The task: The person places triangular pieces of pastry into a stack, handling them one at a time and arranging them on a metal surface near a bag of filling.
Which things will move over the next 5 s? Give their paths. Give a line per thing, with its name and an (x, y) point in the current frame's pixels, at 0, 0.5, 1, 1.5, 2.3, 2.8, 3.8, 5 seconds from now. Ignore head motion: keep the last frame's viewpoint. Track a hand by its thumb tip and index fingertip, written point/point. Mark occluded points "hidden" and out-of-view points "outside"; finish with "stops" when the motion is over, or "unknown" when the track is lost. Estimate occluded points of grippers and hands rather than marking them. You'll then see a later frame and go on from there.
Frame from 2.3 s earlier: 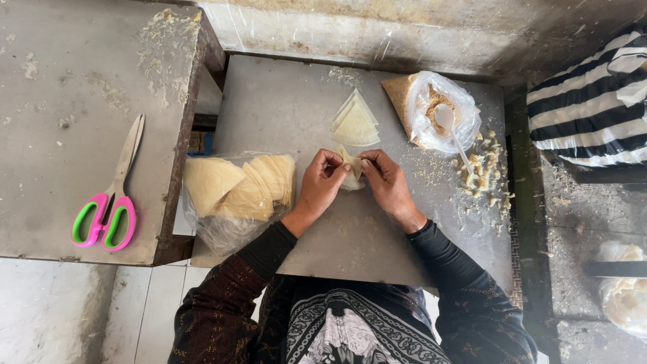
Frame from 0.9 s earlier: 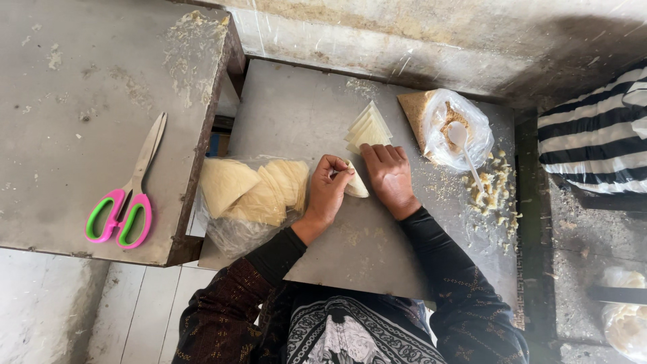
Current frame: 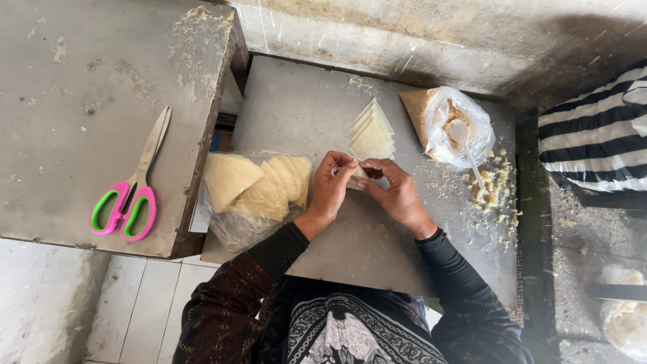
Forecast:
left hand: (352, 163)/(351, 163) (360, 168)/(355, 162) (358, 169)/(352, 166) (350, 167)/(345, 165) (357, 167)/(352, 159) (363, 171)/(361, 166) (354, 167)/(361, 168) (363, 171)/(357, 173)
right hand: (361, 183)/(363, 162) (363, 178)/(366, 164) (379, 165)/(375, 161) (397, 155)/(395, 150) (371, 177)/(370, 160) (375, 173)/(374, 160) (363, 187)/(368, 159) (382, 167)/(377, 162)

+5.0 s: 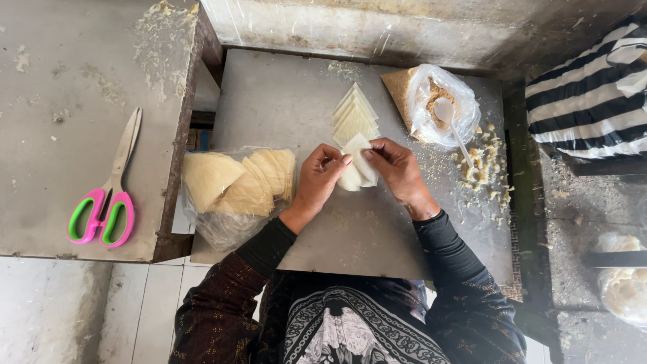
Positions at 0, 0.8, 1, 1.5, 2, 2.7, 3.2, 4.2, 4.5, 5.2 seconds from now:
small bunch of triangular pastry sheets: (354, 169) (360, 183) stops
left hand: (348, 159)/(343, 162) (363, 173)/(357, 166) (358, 169)/(352, 164) (354, 166)/(351, 169) (356, 166)/(351, 168) (354, 166)/(352, 167) (357, 169)/(352, 170) (356, 169)/(351, 166) stops

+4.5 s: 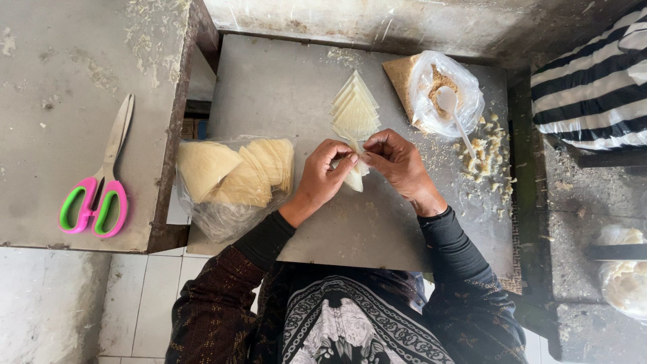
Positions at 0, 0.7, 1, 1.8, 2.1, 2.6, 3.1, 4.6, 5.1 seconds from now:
small bunch of triangular pastry sheets: (355, 176) (356, 175) (351, 170) (336, 192) (314, 207) (312, 211) (314, 213) (325, 221) (322, 220)
thin triangular pastry sheet: hidden hidden (368, 156) (366, 169) (363, 171) (371, 101) (345, 128) (350, 139) (350, 139)
left hand: (355, 159)/(352, 155) (358, 161)/(354, 154) (350, 155)/(350, 153) (330, 175)/(333, 175) (301, 196)/(303, 192) (301, 200)/(303, 197) (303, 203)/(306, 200) (323, 211)/(321, 203) (315, 210)/(314, 202)
right hand: (366, 157)/(365, 145) (368, 154)/(367, 144) (377, 146)/(373, 139) (370, 156)/(367, 157) (371, 157)/(366, 159) (372, 108)/(373, 103) (351, 141)/(350, 136) (317, 196)/(319, 189) (345, 167)/(337, 160)

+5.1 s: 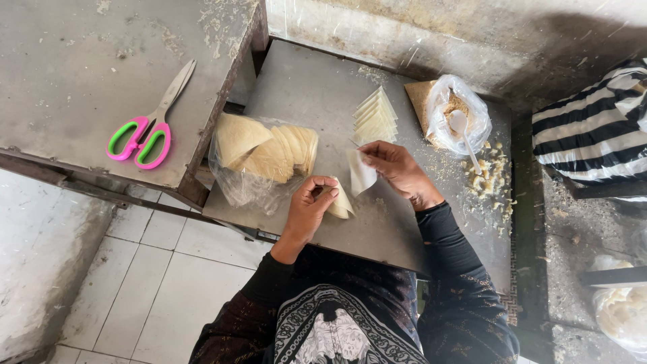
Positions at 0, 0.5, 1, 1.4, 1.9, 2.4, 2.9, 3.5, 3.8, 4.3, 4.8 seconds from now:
thin triangular pastry sheet: (361, 172) (380, 127) (373, 128) (369, 129) (369, 130) (368, 142) (369, 144) (369, 144) hidden hidden hidden
thin triangular pastry sheet: hidden hidden hidden hidden hidden hidden hidden (396, 139) (377, 139) (372, 138) (405, 129)
right hand: (367, 160)/(359, 154) (397, 125)/(395, 121) (373, 146)/(369, 138) (373, 150)/(363, 143) (371, 154)/(363, 144) (375, 164)/(374, 144) (342, 195)/(339, 179) (407, 141)/(403, 136) (392, 138)/(390, 133) (378, 155)/(374, 145) (400, 138)/(399, 132)

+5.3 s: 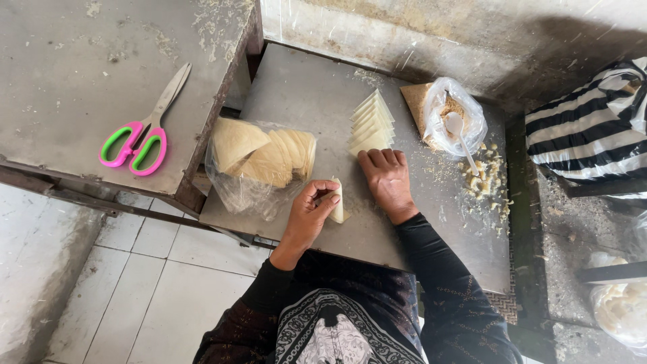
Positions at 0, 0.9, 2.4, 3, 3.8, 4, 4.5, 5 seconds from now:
thin triangular pastry sheet: (371, 144) (367, 147) (363, 157) hidden hidden hidden hidden hidden
thin triangular pastry sheet: hidden hidden (388, 155) (369, 153) (372, 154) (365, 152) stops
right hand: (369, 166)/(363, 153) (362, 168)/(358, 158) (401, 152)/(400, 146) (369, 175)/(362, 161) (397, 143)/(397, 140) (377, 160)/(373, 152) (373, 171)/(369, 155) (365, 167)/(368, 159)

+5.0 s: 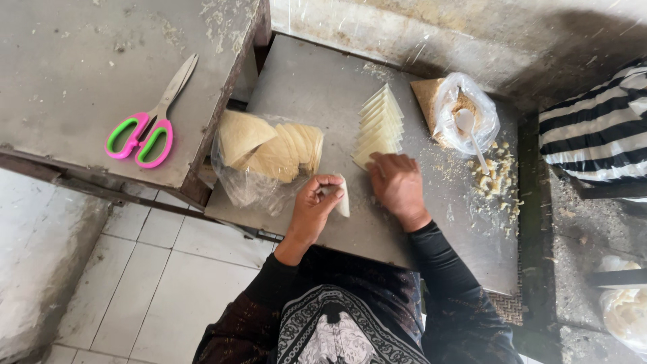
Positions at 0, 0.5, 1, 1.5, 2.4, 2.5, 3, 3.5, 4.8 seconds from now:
small bunch of triangular pastry sheets: (343, 198) (357, 193) (376, 168) (384, 164) (387, 166) (382, 170) (377, 173) (377, 169) (377, 165)
left hand: (341, 192)/(340, 182) (349, 181)/(348, 173) (374, 154)/(373, 144) (376, 158)/(372, 158) (380, 167)/(379, 161) (380, 167)/(377, 162) (375, 151)/(370, 154) (375, 153)/(368, 145) (371, 150)/(369, 140)
right hand: (371, 163)/(375, 155) (370, 179)/(364, 164) (394, 164)/(391, 156) (402, 149)/(398, 148) (405, 152)/(404, 140) (397, 159)/(395, 145) (386, 166)/(391, 143) (389, 159)/(401, 137) (386, 155)/(391, 138)

